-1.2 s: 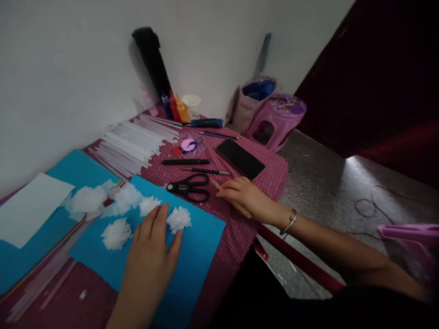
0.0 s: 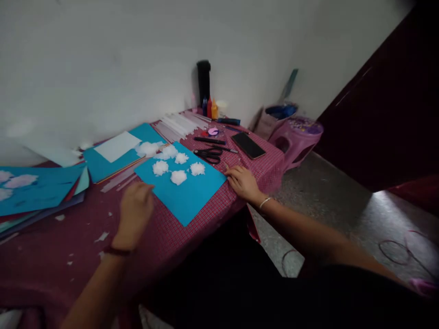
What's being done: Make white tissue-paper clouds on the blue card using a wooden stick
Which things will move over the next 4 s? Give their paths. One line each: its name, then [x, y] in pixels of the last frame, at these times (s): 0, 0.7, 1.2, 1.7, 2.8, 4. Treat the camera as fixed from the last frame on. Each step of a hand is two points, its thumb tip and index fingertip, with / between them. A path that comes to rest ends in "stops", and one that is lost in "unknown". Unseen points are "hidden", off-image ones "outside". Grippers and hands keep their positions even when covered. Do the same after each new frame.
left hand: [154, 191]/[157, 187] [189, 172]/[190, 170] [110, 212]/[109, 212] [108, 263]/[100, 258] [92, 225]/[102, 225] [103, 284]/[70, 285]

